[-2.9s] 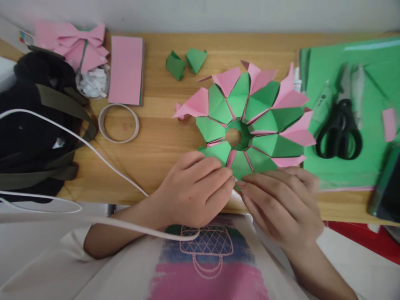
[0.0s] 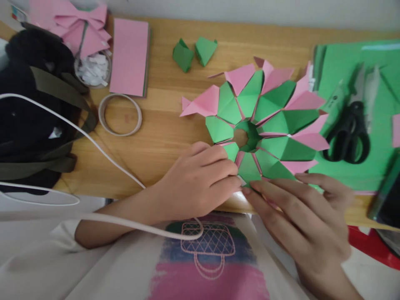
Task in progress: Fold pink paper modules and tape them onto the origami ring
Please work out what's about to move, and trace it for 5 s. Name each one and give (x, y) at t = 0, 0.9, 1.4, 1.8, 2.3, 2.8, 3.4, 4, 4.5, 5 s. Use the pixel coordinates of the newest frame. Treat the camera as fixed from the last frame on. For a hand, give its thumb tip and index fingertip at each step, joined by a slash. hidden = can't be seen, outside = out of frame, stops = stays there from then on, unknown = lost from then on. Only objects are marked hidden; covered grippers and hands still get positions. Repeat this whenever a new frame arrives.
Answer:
folded pink paper module: hidden hidden hidden hidden (186, 182) (186, 182) (186, 180) (202, 205) (200, 187) (196, 182)
left hand: (237, 184)/(236, 185) (240, 182)/(231, 185) (242, 187)/(233, 181) (239, 186)/(234, 181) (103, 67)/(114, 77) (42, 39)/(69, 50) (188, 185)/(192, 168) (205, 197)/(219, 188) (199, 184)/(200, 180) (211, 187)/(203, 166)
right hand: (254, 198)/(249, 200) (262, 192)/(243, 197) (259, 191)/(245, 196) (255, 194)/(242, 198) (272, 200)/(242, 191) unknown

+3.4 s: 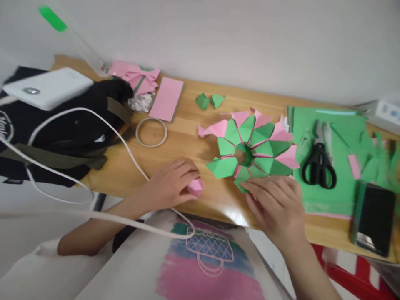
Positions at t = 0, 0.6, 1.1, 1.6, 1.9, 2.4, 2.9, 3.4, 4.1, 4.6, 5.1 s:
folded pink paper module: (195, 187) (207, 208) (210, 186) (210, 179) (211, 171) (214, 176) (221, 191) (224, 191) (224, 190) (226, 190) (231, 190)
left hand: (196, 191)/(200, 177) (210, 201)/(222, 195) (210, 184)/(210, 181) (221, 181)/(215, 170) (219, 177)/(214, 163) (210, 171)/(213, 170) (212, 179)/(223, 185) (217, 186)/(227, 186) (218, 184)/(225, 180) (217, 183)/(227, 183) (221, 187)/(226, 183)

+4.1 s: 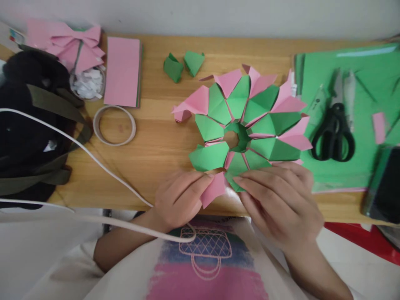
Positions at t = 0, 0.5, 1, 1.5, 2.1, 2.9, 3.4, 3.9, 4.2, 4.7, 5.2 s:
folded pink paper module: (214, 188) (216, 190) (221, 192) (222, 192) (222, 195) (224, 196) (224, 197) (220, 197) (219, 197) (216, 192) (215, 188)
left hand: (206, 181)/(214, 177) (205, 182)/(216, 180) (207, 191)/(214, 183) (210, 198)/(216, 187) (211, 198)/(220, 185) (215, 194)/(224, 182) (214, 197)/(229, 182) (211, 192)/(228, 174) (210, 190)/(227, 176) (225, 204)/(225, 175) (221, 196)/(222, 174)
right hand: (238, 184)/(236, 184) (241, 184)/(236, 184) (241, 183)/(237, 184) (238, 186)/(235, 186) (237, 186)/(233, 185) (242, 188)/(238, 184) (241, 190)/(237, 187) (241, 188)/(234, 186) (238, 189)/(233, 191) (236, 190)/(229, 191) (236, 190)/(229, 190)

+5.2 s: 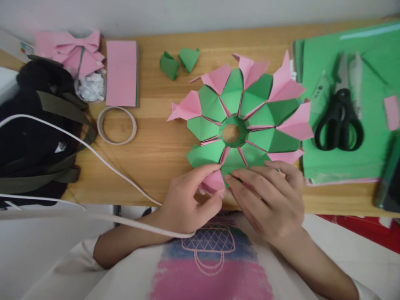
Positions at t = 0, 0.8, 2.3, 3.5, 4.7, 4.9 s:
folded pink paper module: (213, 182) (211, 179) (215, 179) (217, 176) stops
left hand: (220, 189)/(220, 168) (215, 187)/(219, 166) (222, 188)/(226, 163) (224, 188)/(225, 162) (228, 187)/(228, 161) (228, 187)/(228, 160)
right hand: (234, 183)/(227, 182) (236, 179)/(232, 180) (235, 182)/(229, 179) (241, 170)/(235, 169) (241, 182)/(236, 176) (242, 183)/(235, 181)

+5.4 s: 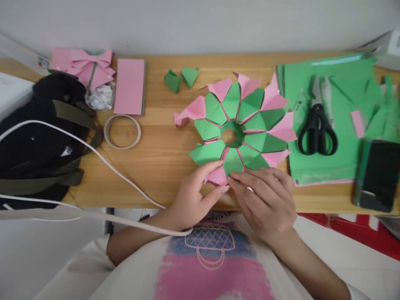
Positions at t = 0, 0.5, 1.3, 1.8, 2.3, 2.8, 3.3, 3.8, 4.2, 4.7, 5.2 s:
green and pink origami ring: (238, 130) (240, 130) (239, 133) (232, 135) (236, 138) (239, 140) (240, 141) (240, 142) (240, 143) (239, 143) (236, 144)
folded pink paper module: (217, 176) (221, 175) (215, 179) (212, 178) (216, 179) (216, 182) (219, 185) (222, 185) (224, 186) (221, 190) (219, 196)
left hand: (226, 186)/(225, 163) (230, 186)/(228, 162) (224, 188)/(224, 166) (204, 170)/(210, 165) (213, 168)/(222, 161) (209, 171)/(219, 163) (211, 175)/(222, 166) (214, 176)/(224, 167) (218, 179)/(226, 169) (220, 182)/(224, 182) (216, 187)/(220, 184)
right hand: (235, 185)/(228, 184) (239, 180)/(234, 180) (235, 182)/(229, 180) (234, 171)/(228, 174) (244, 169)/(235, 173) (241, 172)/(235, 181) (241, 173)/(235, 184) (241, 173)/(235, 184) (239, 172)/(235, 185) (238, 183)/(230, 188) (236, 193)/(231, 192)

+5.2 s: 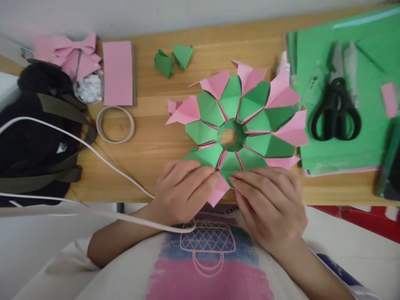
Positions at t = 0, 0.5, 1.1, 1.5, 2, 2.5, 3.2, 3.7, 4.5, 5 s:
folded pink paper module: (218, 190) (218, 193) (222, 199) (224, 196) (221, 194) (217, 196) (218, 197) (219, 197) (227, 194) (233, 195)
left hand: (215, 180)/(219, 177) (215, 183)/(219, 180) (220, 183)/(221, 184) (216, 179)/(220, 174) (211, 183)/(216, 177) (219, 180)/(222, 177) (219, 179)/(223, 181) (215, 180)/(219, 183) (217, 202)/(223, 187) (227, 191)/(230, 178)
right hand: (237, 186)/(232, 186) (236, 189)/(225, 192) (233, 190)/(228, 189) (239, 190)/(233, 188) (242, 187)/(235, 178) (240, 190)/(238, 174) (233, 198)/(275, 163) (238, 191)/(233, 185) (238, 188)/(230, 186) (248, 190)/(239, 190)

